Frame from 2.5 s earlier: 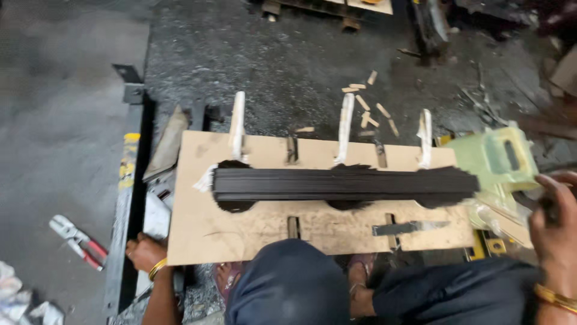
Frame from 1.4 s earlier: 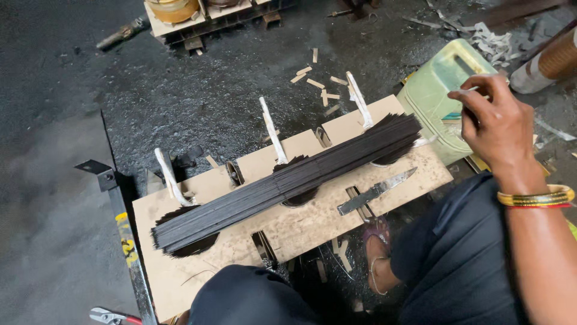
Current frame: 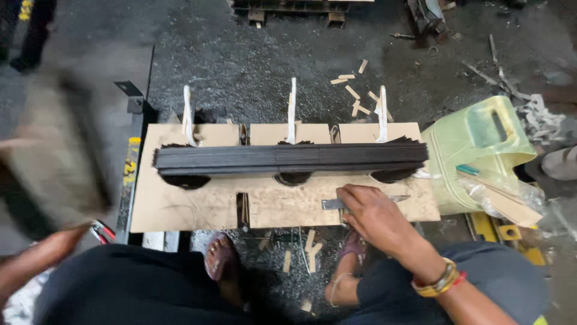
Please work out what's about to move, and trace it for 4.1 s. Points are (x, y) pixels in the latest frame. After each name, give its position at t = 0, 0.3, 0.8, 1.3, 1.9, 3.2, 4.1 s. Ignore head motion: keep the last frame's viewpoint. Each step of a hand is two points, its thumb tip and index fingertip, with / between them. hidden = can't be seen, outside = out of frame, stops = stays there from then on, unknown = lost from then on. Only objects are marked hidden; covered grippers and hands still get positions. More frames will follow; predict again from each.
knife with black taped handle: (361, 202) (389, 207) (403, 193) (397, 189) (397, 189) (397, 189) hidden
small stack of grey trapezoid metal sheets: hidden (308, 209) (282, 211) (279, 210) (278, 213) (275, 216) (277, 210)
right hand: (347, 216)/(342, 192) (359, 233)/(349, 217) (409, 220)/(387, 202) (354, 218)/(341, 200) (353, 211)/(330, 194) (346, 218)/(329, 198) (363, 212)/(353, 190)

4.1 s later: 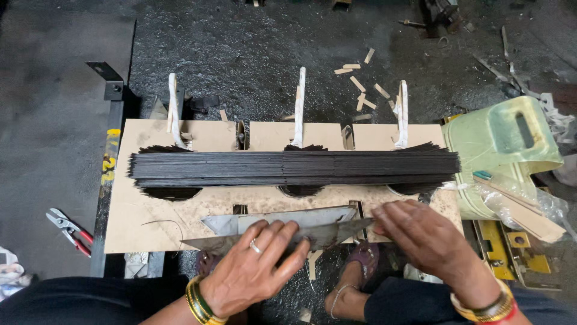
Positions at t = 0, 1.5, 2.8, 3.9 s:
knife with black taped handle: hidden (451, 201) (381, 190) (384, 207)
single thin trapezoid metal sheet: (284, 237) (294, 265) (281, 269) (264, 263)
left hand: (290, 257)/(302, 237) (305, 296)/(315, 272) (303, 286)/(301, 280) (303, 275)/(315, 269)
right hand: (382, 230)/(373, 205) (472, 200)/(469, 188) (401, 196)/(397, 186) (425, 218)/(413, 200)

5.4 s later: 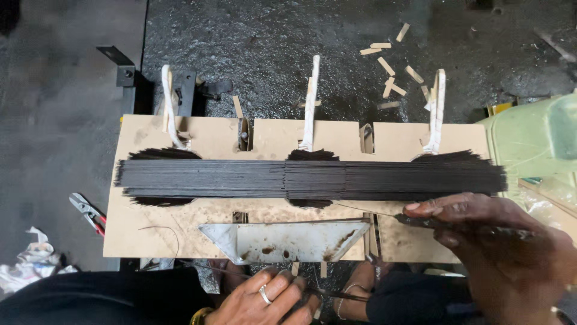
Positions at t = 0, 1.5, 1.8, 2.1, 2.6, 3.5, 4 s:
knife with black taped handle: (417, 221) (392, 216) (385, 222) (376, 229) (387, 201) (332, 254) (321, 271)
single thin trapezoid metal sheet: (293, 287) hidden hidden hidden hidden (269, 273) (272, 268)
left hand: (302, 318)/(310, 299) (302, 318)/(313, 297) (299, 320)/(312, 298) (295, 321)/(311, 299) outside/(309, 306) outside outside
right hand: (438, 226)/(440, 215) (392, 223)/(390, 210) (383, 229)/(385, 215) (369, 235)/(372, 216) (394, 204)/(396, 192) (359, 315)/(340, 297) (327, 290)/(323, 270)

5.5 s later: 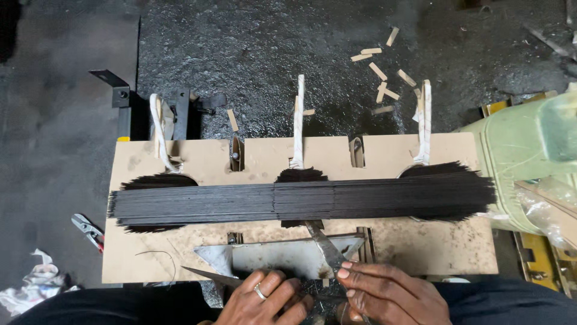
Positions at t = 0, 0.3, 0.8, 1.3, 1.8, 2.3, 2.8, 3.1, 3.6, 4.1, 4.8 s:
knife with black taped handle: (336, 260) (334, 261) (335, 263) (334, 261) (336, 265) (353, 270) (352, 274) (354, 274) (357, 276) (365, 288) outside
single thin trapezoid metal sheet: (266, 287) (266, 287) (256, 272) (268, 270) (252, 276) (231, 277) (228, 262) (168, 188) (417, 206) (388, 218) (386, 223)
left hand: (297, 314)/(306, 300) (295, 312)/(304, 299) (264, 283)/(268, 229) (271, 279)/(268, 219) (262, 283)/(271, 258) (242, 297)/(257, 271) (208, 268)/(226, 251) (180, 243)/(163, 208) (363, 222)/(385, 199) (364, 222)/(393, 207) (371, 222)/(381, 215)
right hand: (348, 299)/(354, 290) (345, 301)/(354, 294) (344, 304)/(350, 290) (344, 305)/(349, 289) (346, 305)/(352, 290) (366, 305)/(364, 283) (360, 293)/(357, 284) (361, 285)/(357, 281) (357, 285)/(360, 280) (362, 292)/(361, 285) outside

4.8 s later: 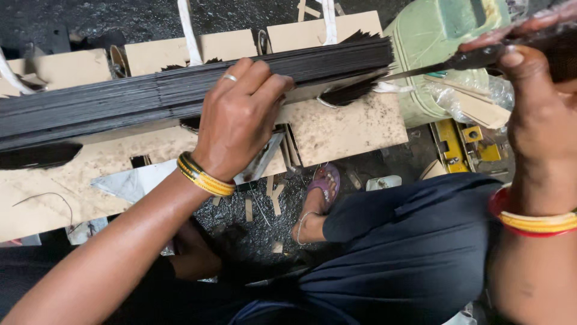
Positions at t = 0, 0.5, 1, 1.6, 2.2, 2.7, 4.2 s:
knife with black taped handle: (473, 60) (459, 60) (456, 56) (453, 60) (453, 59) (452, 58) (433, 95)
left hand: (279, 96)/(286, 83) (279, 99)/(285, 89) (280, 99)/(285, 89) (282, 98)/(287, 87) (282, 99)/(285, 87) (281, 98)/(286, 87) (292, 104)/(303, 85)
right hand: (507, 58)/(515, 45) (493, 55)/(478, 56) (490, 55)/(480, 47) (490, 59)/(491, 51) (485, 57)/(485, 47) (485, 60)/(478, 55) (442, 85)/(454, 91)

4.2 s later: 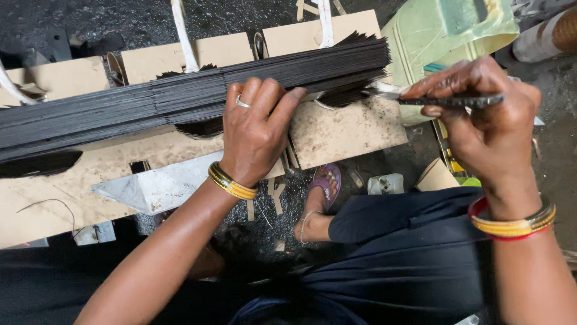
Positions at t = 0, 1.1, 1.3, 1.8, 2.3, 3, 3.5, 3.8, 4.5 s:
knife with black taped handle: (428, 99) (422, 113) (422, 114) (423, 114) (425, 116) (429, 117) (494, 135) (333, 146) (330, 136)
left hand: (287, 108)/(298, 90) (292, 111)/(303, 96) (291, 112)/(303, 94) (294, 113)/(305, 95) (290, 112)/(303, 95) (294, 117)/(304, 97) (304, 112)/(306, 104) (309, 111)/(305, 107) (304, 115)/(303, 108)
right hand: (438, 89)/(449, 95) (433, 108)/(442, 114) (430, 111)/(443, 116) (423, 112)/(438, 116) (416, 116)/(433, 116) (420, 116)/(441, 118) (467, 130)/(475, 128) (351, 151)/(332, 135) (354, 97)/(355, 83)

